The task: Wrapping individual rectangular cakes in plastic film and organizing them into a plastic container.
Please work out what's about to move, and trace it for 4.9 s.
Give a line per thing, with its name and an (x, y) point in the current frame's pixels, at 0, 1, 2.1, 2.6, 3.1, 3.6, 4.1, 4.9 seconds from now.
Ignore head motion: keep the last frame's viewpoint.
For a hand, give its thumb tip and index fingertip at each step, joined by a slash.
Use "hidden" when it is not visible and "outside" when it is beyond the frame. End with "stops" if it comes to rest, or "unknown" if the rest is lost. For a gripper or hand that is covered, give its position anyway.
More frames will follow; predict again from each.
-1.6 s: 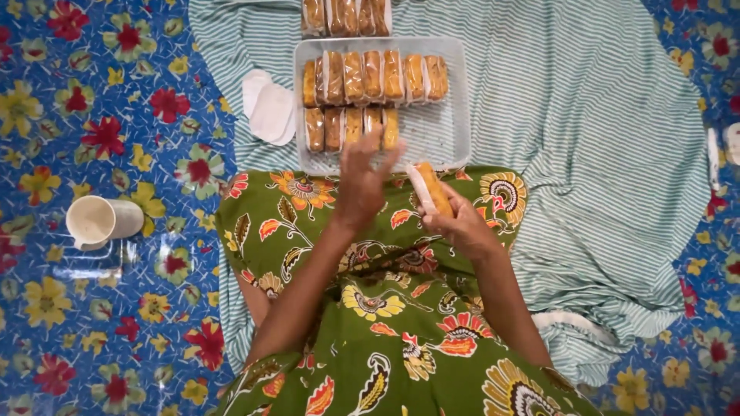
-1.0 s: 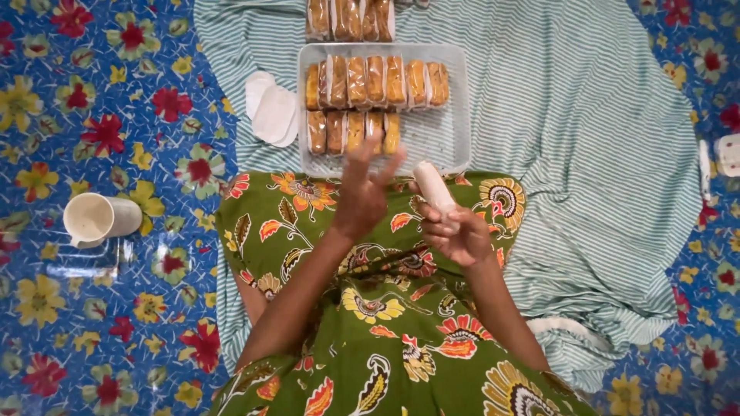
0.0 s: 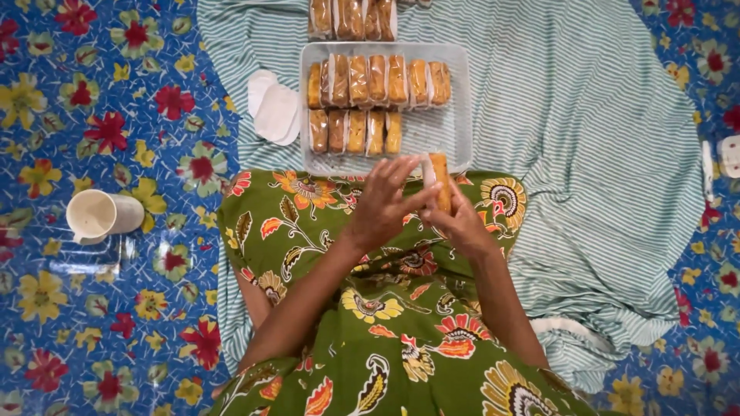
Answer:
plastic-wrapped rectangular cake: (437, 183) (426, 200) (417, 204) (412, 210) (408, 215) (419, 198) (410, 192) (418, 141)
left hand: (400, 184)/(438, 183) (401, 176)/(417, 166) (398, 180)/(389, 160) (394, 192)/(390, 181) (390, 194)/(386, 185) (407, 224)/(392, 194) (406, 223)/(393, 192) (284, 186)/(284, 175)
right hand: (423, 219)/(430, 171) (419, 237)/(431, 186) (412, 243)/(416, 194) (410, 251)/(410, 204) (404, 255)/(407, 210) (417, 211)/(421, 186) (410, 212)/(418, 184) (414, 149)/(422, 135)

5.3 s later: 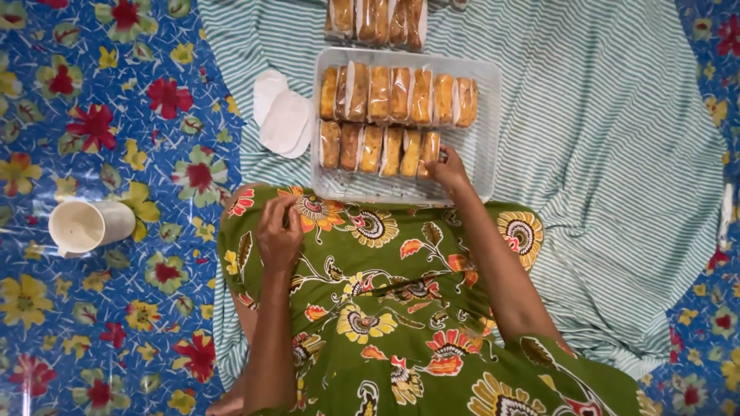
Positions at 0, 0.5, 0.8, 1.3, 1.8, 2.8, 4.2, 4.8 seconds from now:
left hand: (293, 209)/(297, 201) (296, 208)/(299, 201) (298, 206)/(298, 200) (307, 205)/(304, 195) (221, 243)/(207, 238) (209, 333)/(191, 345) (221, 337)/(183, 348) (221, 334)/(186, 346)
right hand: (426, 163)/(437, 148) (424, 163)/(435, 147) (431, 178)/(450, 155) (427, 207)/(441, 186) (428, 209)/(439, 191) stops

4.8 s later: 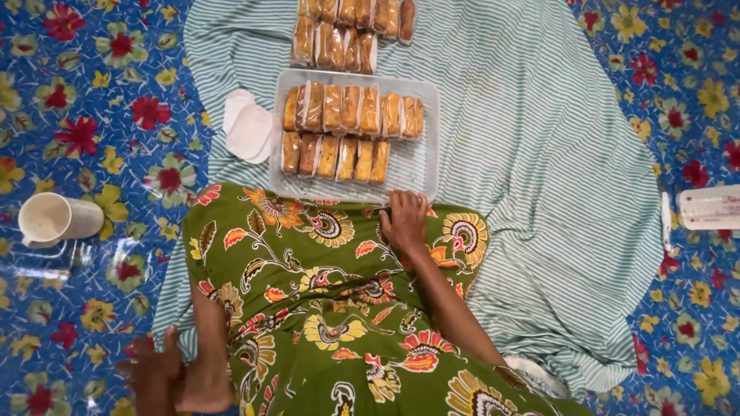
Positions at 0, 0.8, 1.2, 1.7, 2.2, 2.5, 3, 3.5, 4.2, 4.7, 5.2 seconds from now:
stack of white oval paper liners: (247, 127) (247, 127) (247, 127) (247, 127) (256, 129) (252, 121) (253, 122) (241, 116) (270, 137) (230, 141) (150, 182)
left hand: (168, 324)/(132, 340) (173, 321)/(142, 333) (168, 318)/(139, 334) (209, 197)/(199, 191) (247, 139)/(241, 139) (234, 123)/(228, 125) (243, 129)/(236, 126) (233, 127)/(224, 120) (266, 140)/(258, 133) (228, 149)/(225, 144) (166, 185)/(137, 188)
right hand: (380, 210)/(386, 194) (381, 210)/(387, 194) (380, 212)/(385, 194) (392, 228)/(401, 202) (391, 209)/(416, 188) (391, 208)/(414, 186) (391, 206)/(411, 186) (392, 205)/(411, 187) stops

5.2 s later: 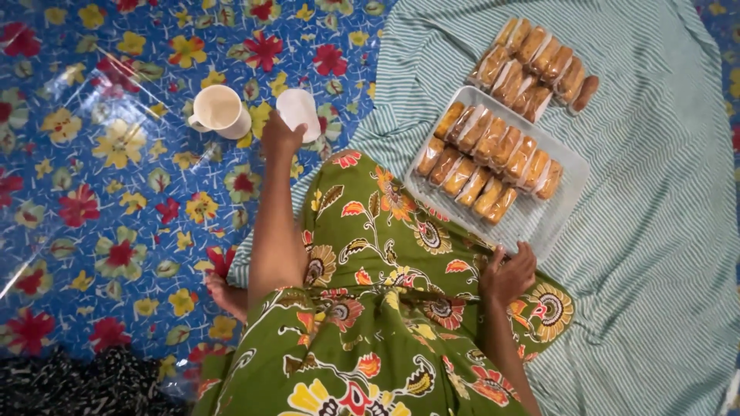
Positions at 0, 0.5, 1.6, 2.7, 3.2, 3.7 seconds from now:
left hand: (303, 122)/(278, 112) (425, 159)/(420, 150) (532, 180)/(559, 183) (564, 270)/(605, 234) (534, 194)/(537, 186) (547, 303)/(580, 271)
right hand: (500, 247)/(521, 242) (507, 234)/(529, 231) (526, 205)/(539, 165) (551, 215)/(547, 185) (513, 226)/(526, 180) (566, 238)/(535, 202)

